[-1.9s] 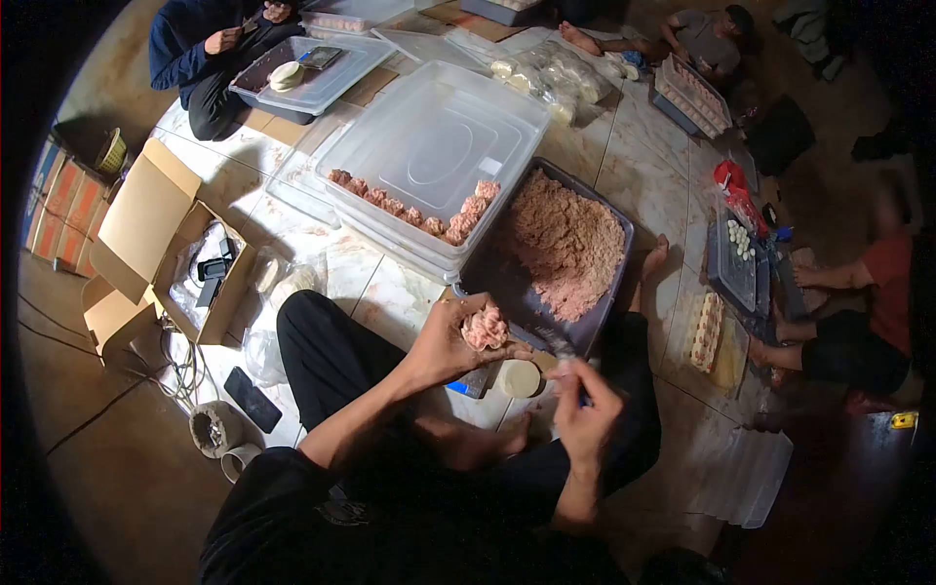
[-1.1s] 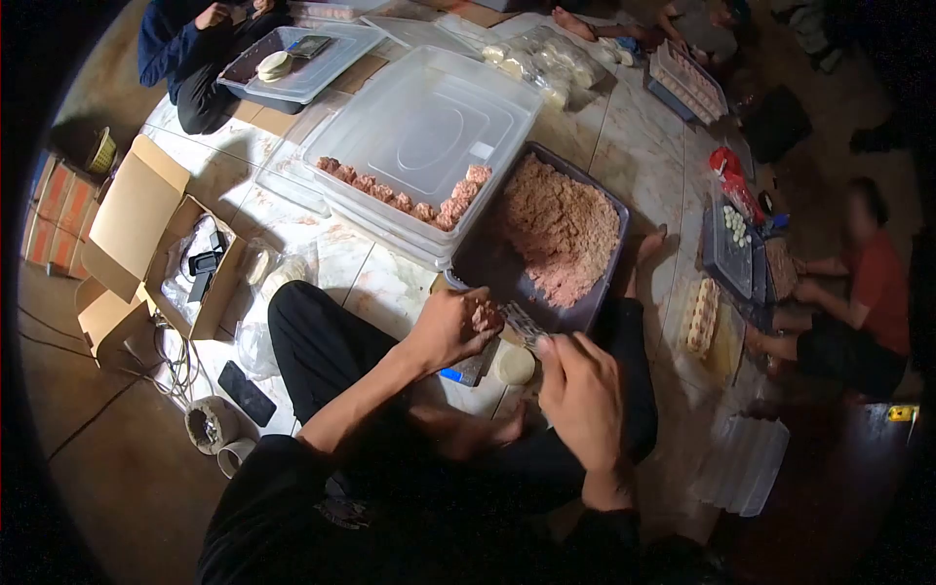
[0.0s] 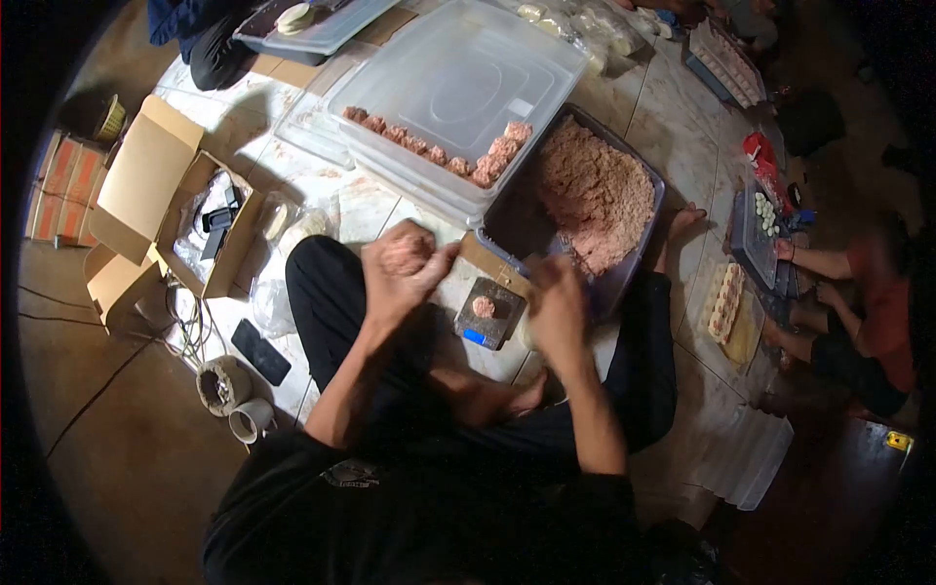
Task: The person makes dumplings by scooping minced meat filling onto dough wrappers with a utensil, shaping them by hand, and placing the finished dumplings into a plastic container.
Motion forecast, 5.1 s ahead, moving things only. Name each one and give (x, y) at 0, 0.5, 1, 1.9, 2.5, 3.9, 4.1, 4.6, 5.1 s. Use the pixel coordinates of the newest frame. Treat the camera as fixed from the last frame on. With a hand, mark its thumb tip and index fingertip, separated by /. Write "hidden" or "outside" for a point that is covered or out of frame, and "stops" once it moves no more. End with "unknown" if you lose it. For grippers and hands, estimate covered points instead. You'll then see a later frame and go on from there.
metal fork with blue handle: (535, 272) (576, 275) (576, 275) hidden hidden (578, 261) (581, 272) (557, 288) (507, 294)
open-topped meat dumpling: (405, 254) (479, 294) (486, 310) (551, 178) (445, 135) stops
open-topped meat dumpling: (483, 307) (548, 169) (509, 158) (469, 150) stops
round wrapper with meat filling: hidden hidden hidden hidden hidden (491, 297) (486, 262) (497, 271) (478, 287)
left hand: (476, 258)/(452, 269) (485, 307)/(484, 290) (470, 279)/(458, 271) (439, 260)/(440, 270) (487, 295)/(483, 289) (481, 277)/(497, 278) (491, 257)/(498, 247) (489, 241)/(513, 260) (440, 236)/(500, 267)
right hand: (528, 295)/(530, 265) (535, 199)/(535, 177) (425, 128)/(483, 142) (510, 195)/(512, 169) (451, 132)/(458, 115) (590, 274)/(589, 269) (592, 288)/(590, 286) (564, 319)/(566, 310) (521, 307)/(525, 305)

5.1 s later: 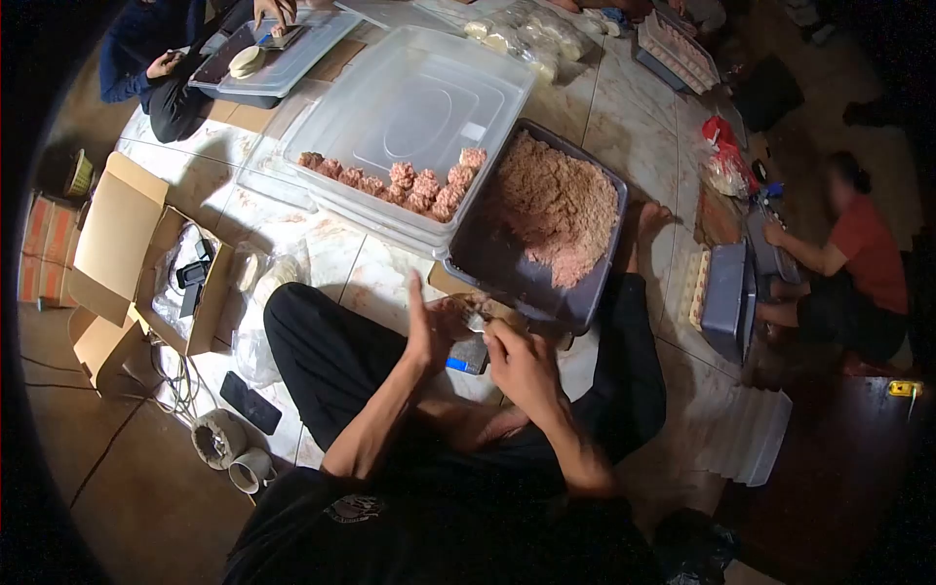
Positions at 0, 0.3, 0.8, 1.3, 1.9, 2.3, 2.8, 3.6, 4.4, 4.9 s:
metal fork with blue handle: (480, 323) (489, 304) (532, 261) (482, 326) (528, 304) (524, 350) (527, 334) (524, 371) (548, 318) (503, 330)
round wrapper with meat filling: (452, 317) (438, 294) (425, 307) (449, 299) (481, 320) (485, 322) (484, 315) (481, 310) (458, 302) (478, 308)
left hand: (408, 273)/(471, 295) (393, 261)/(446, 268) (393, 280)/(437, 281) (398, 268)/(458, 274) (491, 326)/(485, 297) (500, 331)/(492, 311) (510, 338)/(492, 288) (520, 337)/(492, 314) (501, 317)/(478, 310) (494, 302)/(480, 298)
right hand: (495, 334)/(499, 332) (518, 315)/(518, 313) (543, 277)/(546, 275) (503, 336)/(507, 334) (506, 308)/(509, 310) (515, 340)/(513, 329) (543, 352)/(538, 341) (525, 360)/(525, 353) (571, 312)/(575, 321) (534, 343)/(536, 347)

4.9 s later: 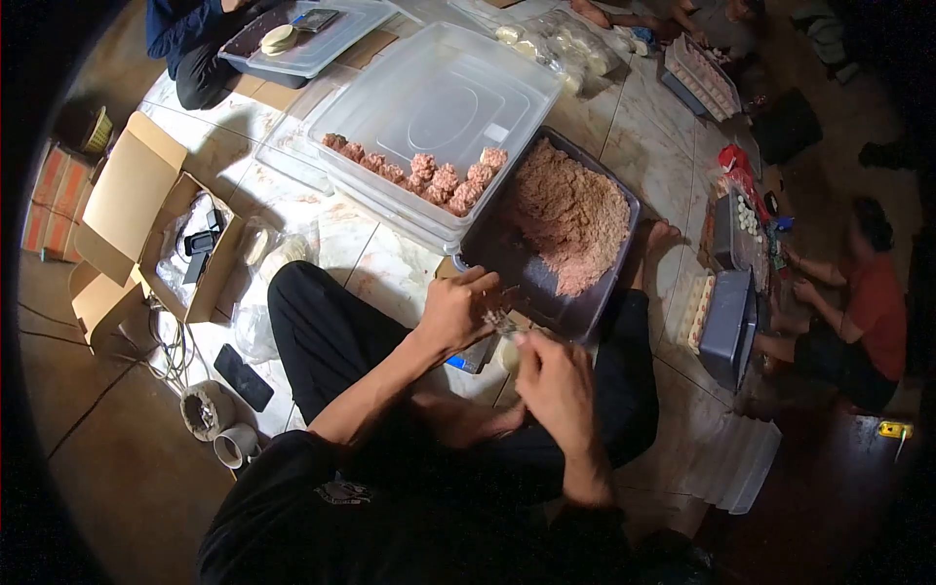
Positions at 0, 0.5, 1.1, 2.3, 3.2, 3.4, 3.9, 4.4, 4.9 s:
metal fork with blue handle: (507, 328) (513, 334) (523, 339) (586, 315) (517, 346) (539, 344) (548, 350) (594, 312) (615, 292)
round wrapper with meat filling: (484, 304) (497, 310) (501, 313) (460, 282) (463, 329) (473, 336) stops
round wrapper with meat filling: hidden hidden hidden hidden hidden hidden (517, 355) (480, 329) (456, 328)
left hand: (501, 300)/(487, 294) (505, 325)/(499, 303) (499, 317)/(497, 306) (496, 295)/(474, 303) (475, 347)/(469, 323) (476, 336)/(469, 321) (504, 342)/(515, 355) (486, 319)/(489, 322) (446, 315)/(463, 314)
right hand: (537, 343)/(539, 348) (535, 342)/(541, 350) (544, 345)/(546, 355) (552, 335)/(568, 344) (519, 364)/(523, 366) (537, 362)/(543, 361) (544, 367)/(541, 367) (588, 323)/(588, 322) (572, 287)/(570, 289)

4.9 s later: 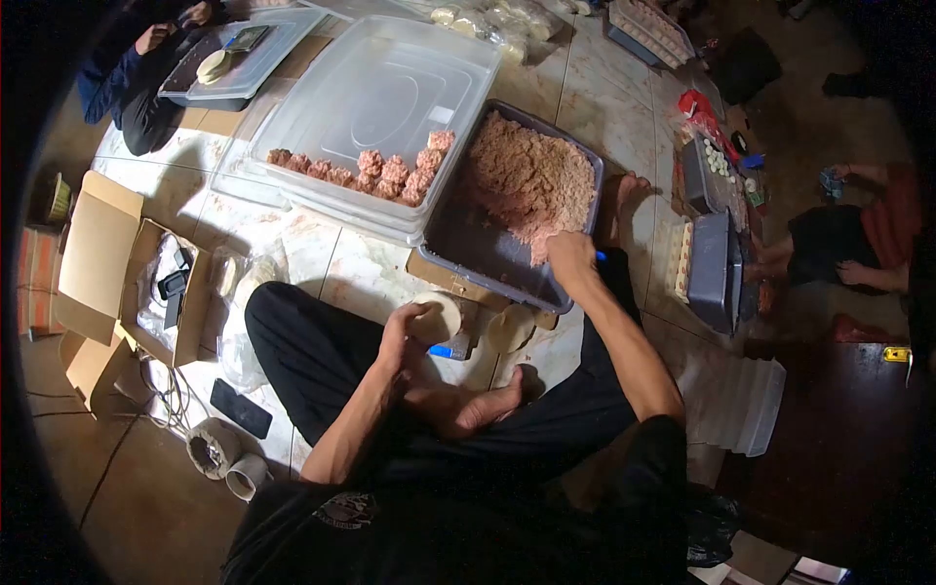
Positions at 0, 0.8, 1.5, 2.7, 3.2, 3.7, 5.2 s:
metal fork with blue handle: (591, 254) (538, 301) (476, 340) (470, 306) (472, 309) (489, 266) (522, 340)
round wrapper with meat filling: (434, 319) (448, 270) (445, 323) (424, 301) (443, 294) (478, 317) (473, 290)
left hand: (422, 308)/(438, 303) (484, 266)/(478, 273) (412, 286)/(453, 309) (386, 267)/(447, 282) (396, 261)/(451, 265) (482, 314)/(485, 295) (510, 316)/(480, 290)
right hand: (546, 256)/(545, 259) (549, 315)/(552, 301) (488, 341)/(493, 340) (484, 323)/(489, 322) (479, 325)/(484, 317) (517, 280)/(516, 286) (521, 334)/(518, 327)

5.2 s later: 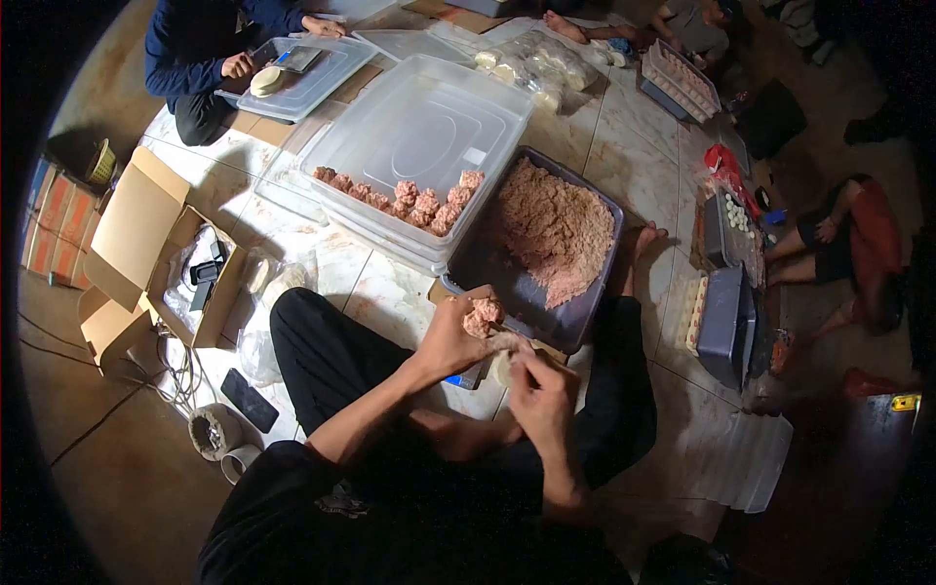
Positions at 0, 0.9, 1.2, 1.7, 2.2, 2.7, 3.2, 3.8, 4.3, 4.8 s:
metal fork with blue handle: (524, 366) (510, 346) (506, 345) (555, 347) (529, 347) (567, 310) (524, 299) stops
round wrapper with meat filling: (461, 351) (461, 351) (461, 351) (461, 351) (461, 351) (461, 351) (457, 351) (433, 169) (440, 185) (440, 185)
round wrapper with meat filling: (484, 316) (496, 337) (498, 333) (456, 323) (494, 339) (455, 316) (341, 325) (443, 339) (448, 352) (491, 297)
left hand: (515, 343)/(491, 317) (494, 331)/(488, 325) (483, 341)/(477, 326) (489, 347)/(481, 325) (507, 354)/(504, 337) (479, 330)/(470, 318) (429, 323)/(409, 324) (467, 367)/(472, 344) (410, 304)/(410, 308) (405, 304)/(410, 313)
right hand: (524, 361)/(522, 354) (534, 359)/(543, 369) (529, 352)/(539, 367) (576, 357)/(571, 350) (553, 363)/(554, 364) (554, 330)/(557, 333) (455, 363)/(455, 335) (420, 178)/(434, 169) (450, 247)/(455, 226) (474, 314)/(473, 301)

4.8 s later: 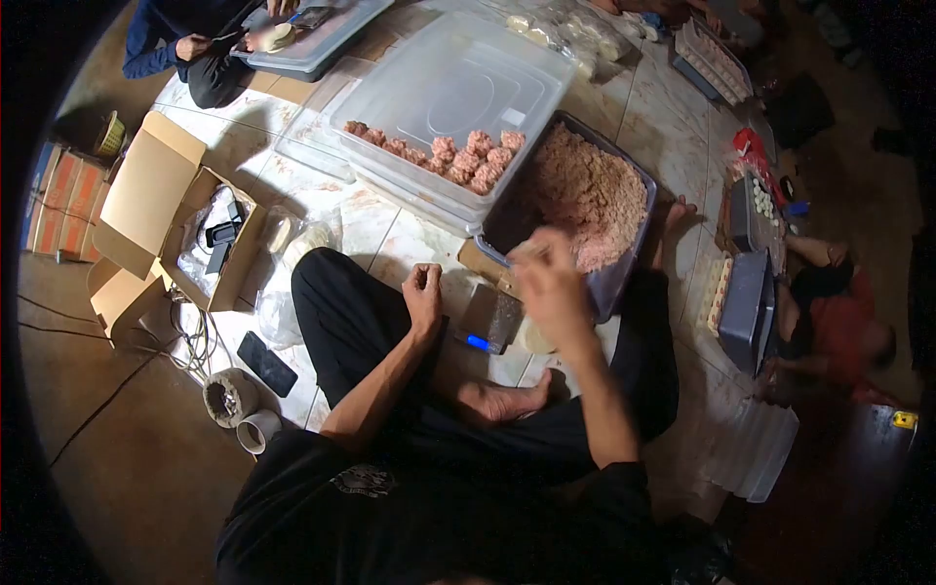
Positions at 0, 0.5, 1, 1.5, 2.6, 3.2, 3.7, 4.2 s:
metal fork with blue handle: (556, 265) (556, 265) (554, 258) (552, 251) (539, 212) (540, 226) (547, 325) hidden
round wrapper with meat filling: (535, 260) (505, 209) (479, 167) (457, 134) stops
round dough wrapper: hidden hidden hidden hidden (499, 314) (475, 292) (534, 296) (512, 278)
left hand: (435, 265)/(439, 273) (434, 263)/(440, 272) (439, 266)/(442, 278) (537, 349)/(535, 341) (491, 291)/(505, 297) (455, 262)/(484, 267) (502, 254)/(543, 269) (531, 287)/(529, 275)
right hand: (514, 277)/(514, 264) (419, 104)/(466, 112) (438, 128)/(466, 117) (557, 264)/(564, 258) (534, 224)/(539, 216) (542, 235)/(548, 239) (554, 320)/(547, 333) (536, 313)/(540, 319)

